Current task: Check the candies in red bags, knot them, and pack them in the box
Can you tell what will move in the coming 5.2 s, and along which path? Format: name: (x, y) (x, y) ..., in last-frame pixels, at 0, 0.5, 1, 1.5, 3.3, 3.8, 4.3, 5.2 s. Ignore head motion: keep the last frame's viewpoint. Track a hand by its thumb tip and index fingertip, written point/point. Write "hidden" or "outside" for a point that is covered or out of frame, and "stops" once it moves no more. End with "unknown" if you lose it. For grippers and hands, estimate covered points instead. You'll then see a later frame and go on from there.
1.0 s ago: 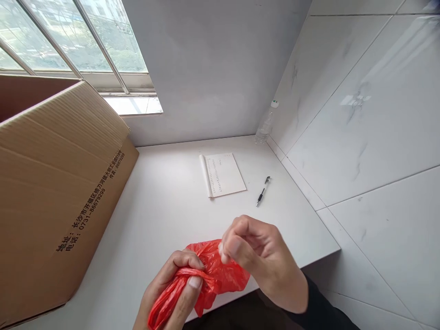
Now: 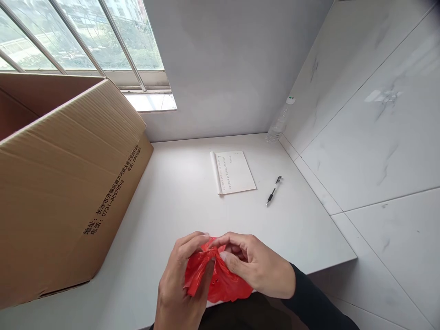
red plastic bag of candies: (219, 271) (222, 270) (220, 267) (222, 272) (196, 283) (202, 281) (216, 285) (222, 280)
left hand: (208, 257)/(208, 244) (212, 261)/(212, 243) (185, 263)/(183, 248) (183, 266)/(180, 282) (135, 280)/(156, 275) (134, 281)/(167, 302) (157, 279)/(185, 322) (195, 291)/(200, 318)
right hand: (220, 254)/(213, 255) (231, 238)/(229, 240) (259, 230)/(251, 223) (224, 314)/(203, 320) (210, 289)/(203, 267) (230, 290)/(223, 279) (242, 270)/(231, 259) (251, 294)/(241, 292)

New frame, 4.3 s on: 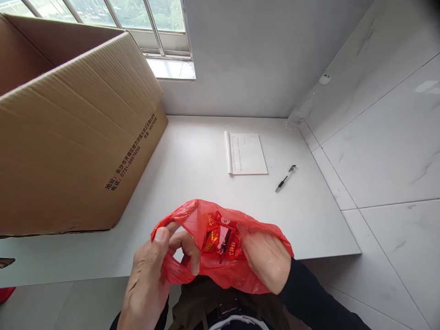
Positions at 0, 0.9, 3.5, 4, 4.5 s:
red plastic bag of candies: (220, 246) (225, 244) (241, 237) (240, 251) (241, 242)
left hand: (170, 227)/(193, 266) (204, 243)/(206, 266) unknown
right hand: (243, 240)/(233, 229) (249, 261)/(239, 258) (252, 247)/(247, 231) (251, 273)/(241, 239) (248, 268)/(247, 262)

